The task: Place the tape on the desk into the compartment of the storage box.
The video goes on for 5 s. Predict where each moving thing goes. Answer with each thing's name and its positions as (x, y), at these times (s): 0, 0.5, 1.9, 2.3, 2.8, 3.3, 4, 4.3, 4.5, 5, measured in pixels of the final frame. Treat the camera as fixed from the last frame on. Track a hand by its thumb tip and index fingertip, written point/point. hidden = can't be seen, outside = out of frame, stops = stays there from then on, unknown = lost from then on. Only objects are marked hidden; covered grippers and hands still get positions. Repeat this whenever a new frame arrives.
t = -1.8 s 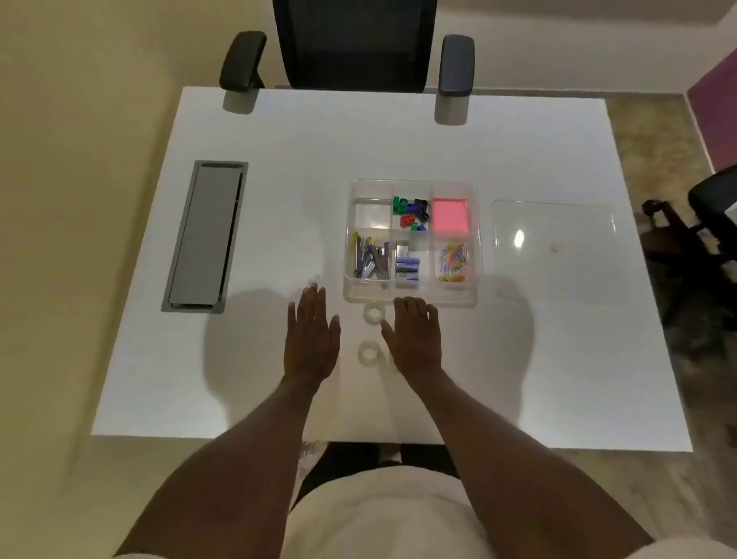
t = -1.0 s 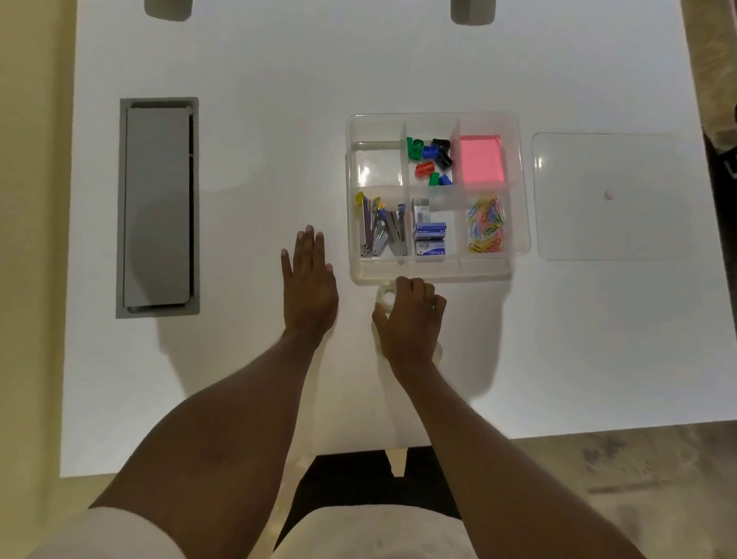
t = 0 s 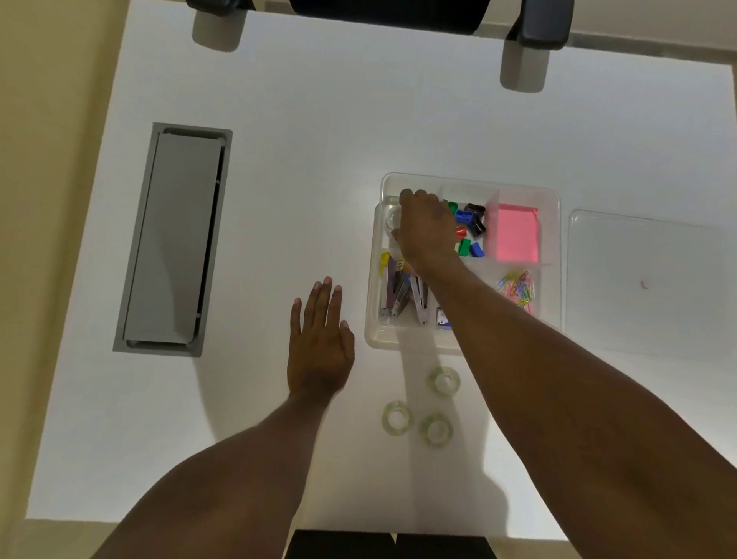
clear tape roll: (435, 430) (435, 430) (440, 428) (438, 270) (398, 228) stops
clear tape roll: (443, 380) (443, 380) (443, 380) (443, 380) (443, 380) (443, 380) (443, 381) (445, 381) (439, 372) (428, 221)
right hand: (406, 222)/(409, 205) (408, 228)/(408, 212) (426, 437)/(449, 409) (424, 275)/(448, 253) (390, 234)/(407, 204) (404, 225)/(409, 216) (432, 397)/(444, 383) (441, 397)/(443, 389) (430, 381)/(435, 369) (427, 230)/(426, 228)

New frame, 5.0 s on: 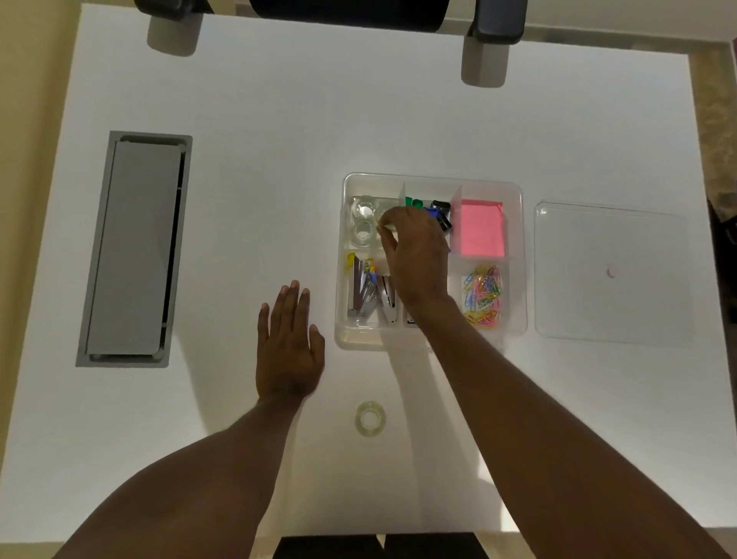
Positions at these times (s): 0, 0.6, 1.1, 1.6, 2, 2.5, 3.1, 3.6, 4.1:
clear tape roll: (390, 220) (387, 212) (384, 206) (384, 206) (384, 206) (384, 206) (384, 206) hidden hidden
clear tape roll: (370, 418) (370, 418) (370, 418) (370, 418) (369, 419) (350, 345) (381, 221) (379, 223) (382, 214)
right hand: (387, 229)/(387, 227) (394, 216)/(388, 219) (363, 253)/(368, 245) (361, 369)/(369, 359) (354, 432)/(370, 394) (336, 352)/(357, 318) (373, 232)/(384, 207) (369, 236)/(390, 209) (386, 223)/(392, 215)

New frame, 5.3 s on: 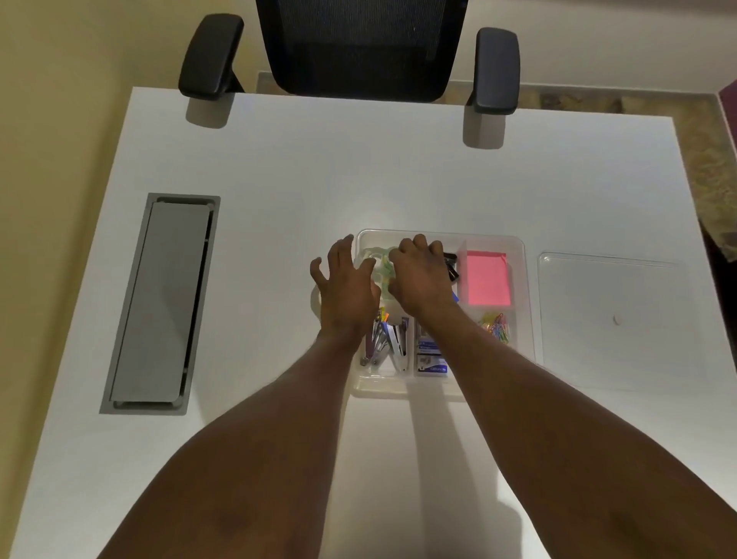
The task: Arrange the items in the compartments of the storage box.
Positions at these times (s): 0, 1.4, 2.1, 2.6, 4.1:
clear tape roll: (372, 260) (382, 261) (389, 255) (400, 253) (404, 260)
left hand: (369, 282)/(372, 262) (368, 263)/(370, 247) (378, 266)/(370, 251) (392, 274)/(378, 275) (389, 251)/(397, 257)
right hand: (399, 274)/(398, 262) (414, 262)/(408, 251) (409, 267)/(408, 251) (416, 266)/(410, 258) (418, 277)/(418, 267)

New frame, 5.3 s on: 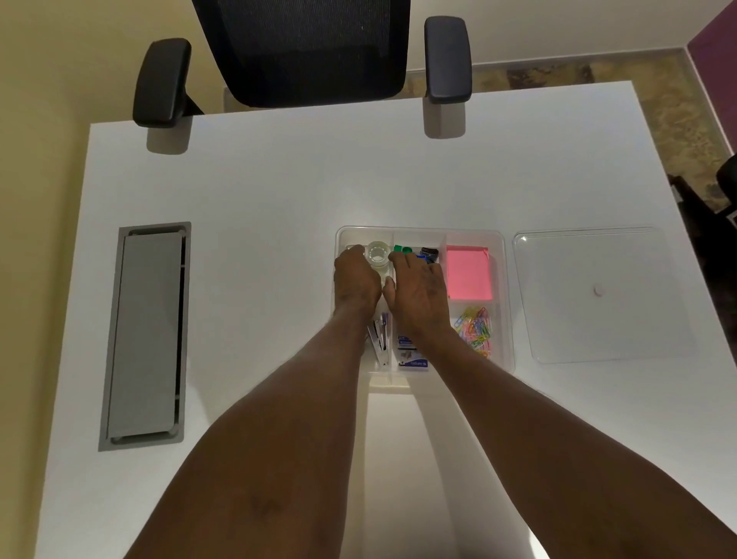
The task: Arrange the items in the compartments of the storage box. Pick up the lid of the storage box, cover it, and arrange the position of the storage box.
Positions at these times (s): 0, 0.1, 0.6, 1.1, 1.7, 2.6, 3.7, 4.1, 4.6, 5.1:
clear compartment storage box: (421, 303) (421, 303) (421, 303) (420, 307) (405, 321) stops
clear plastic lid: (598, 290) (598, 290) (598, 290) (598, 290) (598, 290) (598, 290) (593, 297) (616, 301) (551, 255) (429, 261)
left hand: (370, 264)/(371, 260) (364, 268)/(365, 259) (368, 280)/(366, 271) (326, 278)/(329, 267) (315, 312)/(319, 313) (499, 308)/(489, 292) (565, 297)/(517, 282) (571, 264)/(536, 256) (472, 262)/(445, 250) (311, 272)/(309, 268)
right hand: (392, 276)/(394, 258) (395, 274)/(396, 259) (395, 278)/(391, 261) (482, 266)/(502, 251) (474, 292)/(489, 276) (595, 317)/(603, 310) (664, 286)/(687, 288) (711, 259)/(722, 265) (655, 243)/(667, 243) (549, 245)/(557, 244)

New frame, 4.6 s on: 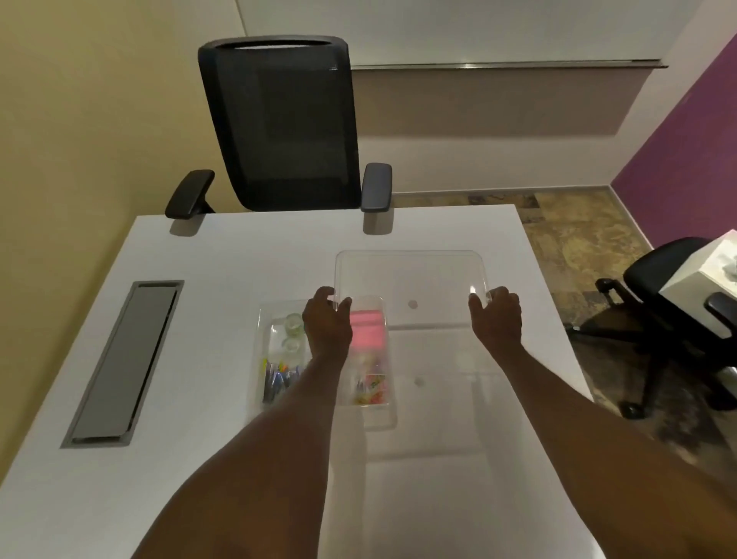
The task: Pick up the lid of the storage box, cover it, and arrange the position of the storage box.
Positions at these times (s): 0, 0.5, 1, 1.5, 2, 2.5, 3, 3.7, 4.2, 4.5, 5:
clear plastic lid: (413, 305) (319, 300) (292, 290) (309, 338) (314, 354) (323, 350) (323, 354) (325, 358) stops
left hand: (345, 301)/(332, 294) (233, 295)/(235, 295) (194, 280)/(203, 301) (227, 337)/(226, 326) (242, 354)/(241, 340) (255, 347)/(255, 335) (255, 346)/(256, 335) (267, 295)/(269, 306) (263, 301)/(266, 311) (262, 297)/(266, 313) (256, 302)/(263, 323)
right hand: (474, 297)/(490, 300) (388, 290)/(399, 291) (382, 267)/(372, 278) (370, 324)/(382, 308) (373, 344)/(379, 335) (384, 339)/(391, 331) (386, 346)/(391, 342) (383, 289)/(385, 306) (385, 289)/(381, 311) (387, 289)/(382, 312) (384, 295)/(384, 317)

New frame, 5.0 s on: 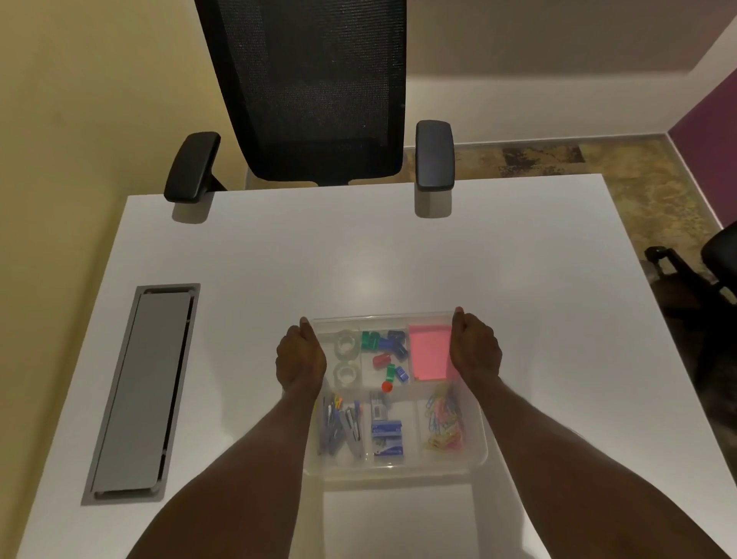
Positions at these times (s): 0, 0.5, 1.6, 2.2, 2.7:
clear compartment storage box: (390, 392) (390, 392) (390, 392) (390, 392) (390, 368)
clear plastic lid: (387, 387) (388, 386) (387, 386) (388, 390) (388, 367)
left hand: (299, 319)/(306, 341) (298, 380)/(306, 398) (308, 404)/(308, 415) (389, 464)/(373, 416) (390, 435)/(375, 388)
right hand: (462, 310)/(458, 333) (473, 373)/(471, 394) (468, 397)/(478, 391) (392, 456)/(406, 411) (395, 430)/(407, 385)

